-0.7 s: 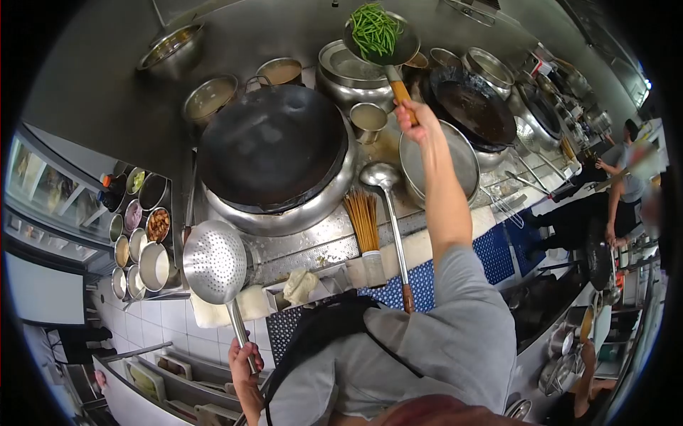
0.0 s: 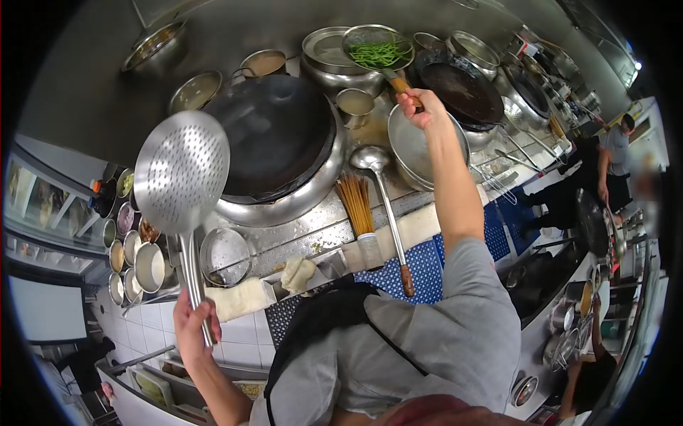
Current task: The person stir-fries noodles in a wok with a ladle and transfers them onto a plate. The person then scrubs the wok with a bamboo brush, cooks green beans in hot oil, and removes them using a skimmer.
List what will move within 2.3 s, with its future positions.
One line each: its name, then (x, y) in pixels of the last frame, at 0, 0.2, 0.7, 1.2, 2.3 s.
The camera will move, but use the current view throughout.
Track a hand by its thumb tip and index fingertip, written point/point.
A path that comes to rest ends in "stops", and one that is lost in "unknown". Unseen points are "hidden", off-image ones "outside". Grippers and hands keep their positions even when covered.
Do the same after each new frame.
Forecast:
perforated steel skimmer: (181, 174) (242, 114) (354, 66) (368, 78) (203, 189)
mesh strainer with wooden handle: (379, 49) (385, 46) (389, 40) (391, 39) (367, 30)
green beans: (378, 53) (384, 52) (388, 46) (374, 78) (206, 178)
left hand: (206, 301)/(202, 282) (236, 234)/(234, 222) (354, 106)/(350, 109) (360, 118)/(358, 122) (222, 313)/(220, 292)
right hand: (403, 91)/(401, 95) (410, 92)/(407, 97) (420, 136)/(418, 131) (429, 150)/(436, 132) (408, 121)/(415, 97)

